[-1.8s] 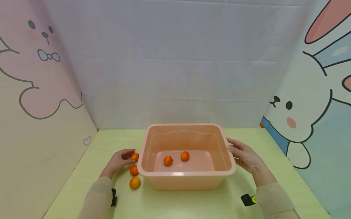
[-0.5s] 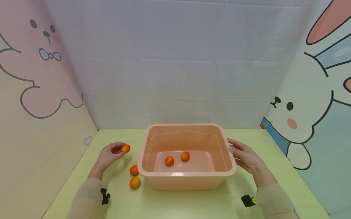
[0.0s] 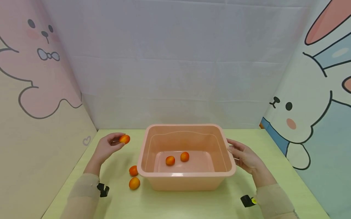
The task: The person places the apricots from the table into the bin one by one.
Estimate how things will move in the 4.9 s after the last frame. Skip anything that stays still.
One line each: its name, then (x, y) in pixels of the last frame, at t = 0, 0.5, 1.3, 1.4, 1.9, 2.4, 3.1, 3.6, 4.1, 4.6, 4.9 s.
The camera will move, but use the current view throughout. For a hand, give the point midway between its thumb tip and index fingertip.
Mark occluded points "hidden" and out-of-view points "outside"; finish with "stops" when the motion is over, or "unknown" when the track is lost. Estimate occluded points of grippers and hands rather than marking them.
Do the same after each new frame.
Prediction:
red-orange apricot: (125, 139) (131, 124) (155, 115) (158, 115) (174, 112) (189, 117) (200, 124) (203, 134) (203, 139) (202, 142) (203, 143)
left hand: (123, 139) (130, 125) (153, 116) (156, 116) (172, 113) (186, 116) (197, 124) (201, 133) (200, 138) (200, 141) (200, 143)

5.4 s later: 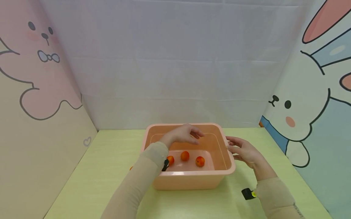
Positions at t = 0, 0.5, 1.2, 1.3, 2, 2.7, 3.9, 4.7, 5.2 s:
red-orange apricot: (135, 170) (135, 170) (135, 170) (135, 170) (135, 170) (135, 170) (135, 170) (134, 170) (132, 161)
left hand: (201, 140) (196, 122) (159, 117) (154, 118) (130, 135) (132, 156) (136, 166) (135, 168) (132, 160)

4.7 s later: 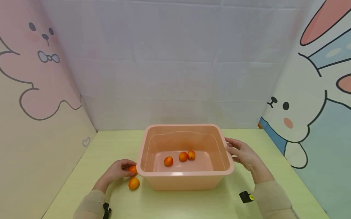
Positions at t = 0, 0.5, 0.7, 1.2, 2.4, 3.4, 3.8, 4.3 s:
red-orange apricot: (133, 170) (130, 161) (128, 156) (127, 142) (160, 120) (192, 128) (196, 135) (198, 148)
left hand: (134, 169) (131, 160) (128, 156) (127, 142) (161, 120) (193, 129) (197, 136) (199, 149)

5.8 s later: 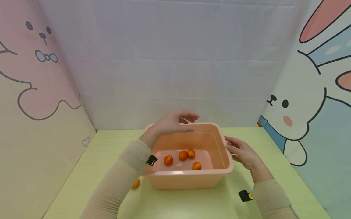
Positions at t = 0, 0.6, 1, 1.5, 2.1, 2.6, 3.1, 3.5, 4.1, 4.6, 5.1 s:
yellow-orange apricot: (135, 184) (135, 184) (135, 184) (135, 184) (135, 184) (135, 184) (135, 184) (135, 184) (135, 182) (132, 169) (124, 149)
left hand: (196, 124) (167, 122) (146, 125) (132, 139) (128, 153) (132, 167) (133, 175) (135, 180) (135, 183) (131, 169) (122, 149)

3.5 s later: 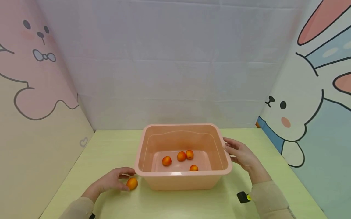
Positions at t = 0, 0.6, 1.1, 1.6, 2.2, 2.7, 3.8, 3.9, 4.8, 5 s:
yellow-orange apricot: (132, 183) (132, 183) (129, 170) (121, 149) (122, 130) (134, 118) (185, 112) (189, 113) (208, 129) (208, 134)
left hand: (133, 181) (133, 183) (129, 170) (120, 149) (121, 131) (133, 118) (184, 112) (188, 113) (208, 129) (208, 134)

